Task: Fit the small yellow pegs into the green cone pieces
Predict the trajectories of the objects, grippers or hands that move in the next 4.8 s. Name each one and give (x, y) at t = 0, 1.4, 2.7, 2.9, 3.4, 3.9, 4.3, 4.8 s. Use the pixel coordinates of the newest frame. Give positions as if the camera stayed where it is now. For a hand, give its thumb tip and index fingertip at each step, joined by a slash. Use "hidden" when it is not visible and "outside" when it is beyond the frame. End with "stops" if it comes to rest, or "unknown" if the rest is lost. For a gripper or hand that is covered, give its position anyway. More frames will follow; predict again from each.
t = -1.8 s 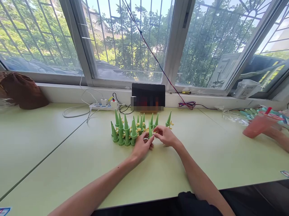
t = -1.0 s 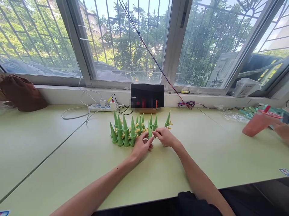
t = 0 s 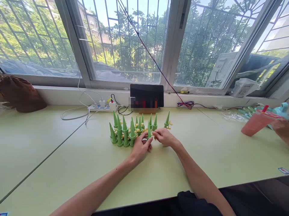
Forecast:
left hand: (154, 137)/(151, 135) (156, 137)/(152, 135) (154, 135)/(151, 134) (153, 135)/(151, 135) (151, 133)/(151, 137) (150, 132)/(151, 140) (150, 132)/(151, 138) (154, 136)/(152, 135)
right hand: (153, 133)/(157, 140) (153, 131)/(156, 135) (153, 132)/(156, 138) (152, 134)/(154, 135) (153, 137)/(151, 134) (152, 138)/(152, 136) (152, 135)/(151, 135) (154, 131)/(159, 138)

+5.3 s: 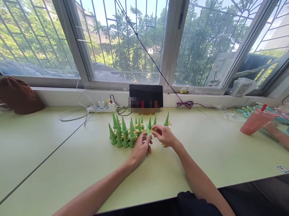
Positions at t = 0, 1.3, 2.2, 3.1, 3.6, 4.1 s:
left hand: (152, 135)/(151, 136) (151, 134)/(150, 137) (147, 131)/(150, 142) (153, 136)/(151, 139) stops
right hand: (152, 133)/(152, 132) (152, 132)/(155, 137) (151, 136)/(150, 133) (152, 130)/(154, 134) (153, 133)/(153, 134) (153, 131)/(156, 138)

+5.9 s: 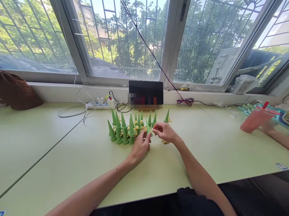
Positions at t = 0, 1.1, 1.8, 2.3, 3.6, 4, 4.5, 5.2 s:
green cone piece: (148, 129) (148, 128) (148, 129) (148, 129) (149, 128) (148, 128) (152, 132) (151, 135)
small yellow peg: (152, 130) (153, 129) (152, 129) (152, 130) (153, 130) (152, 130) (156, 136) (156, 141)
left hand: (152, 133)/(150, 136) (153, 134)/(151, 133) (150, 130)/(150, 136) (149, 130)/(150, 137) (152, 134)/(150, 133) (152, 134)/(151, 133) (155, 137)/(153, 139) (154, 139)/(151, 140)
right hand: (153, 131)/(155, 132) (153, 128)/(158, 135) (153, 130)/(152, 130) (153, 132)/(152, 133) (154, 130)/(155, 135) (153, 130)/(155, 135) (155, 123)/(161, 132) (159, 128)/(159, 131)

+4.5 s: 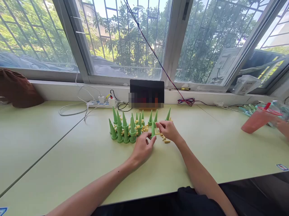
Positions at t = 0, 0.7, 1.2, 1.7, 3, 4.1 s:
green cone piece: (153, 131) (152, 134) (151, 133) (151, 139) stops
left hand: (156, 136)/(154, 138) (155, 138)/(151, 139) (156, 138)/(154, 141) (163, 151)/(158, 159) (162, 153)/(155, 158) (161, 152)/(155, 158)
right hand: (156, 123)/(162, 131) (160, 127)/(160, 130) (160, 130)/(161, 131) (162, 130)/(162, 131) (148, 130)/(145, 132) (146, 131)/(145, 134)

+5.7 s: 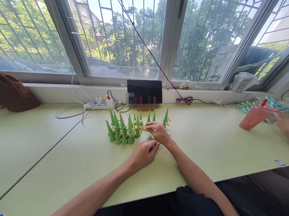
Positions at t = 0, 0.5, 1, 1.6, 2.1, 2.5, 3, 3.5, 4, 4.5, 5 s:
small yellow peg: (144, 127) (148, 125) (147, 127) (148, 126) (149, 127) (149, 128) (149, 128) (152, 126) stops
left hand: (158, 144)/(153, 153) (154, 139)/(152, 145) (153, 138)/(154, 139) (151, 138)/(153, 135) (151, 137)/(154, 135) (150, 136)/(153, 134) (150, 132)/(150, 135) (151, 133)/(150, 137) (150, 134)/(151, 136) (151, 137)/(152, 137) (151, 140)/(154, 139)
right hand: (146, 128)/(143, 130) (150, 125)/(147, 126) (149, 127)/(146, 128) (149, 125)/(152, 129) (149, 125)/(156, 132) (150, 129)/(151, 131) (150, 129)/(151, 132) (152, 124)/(154, 128) stops

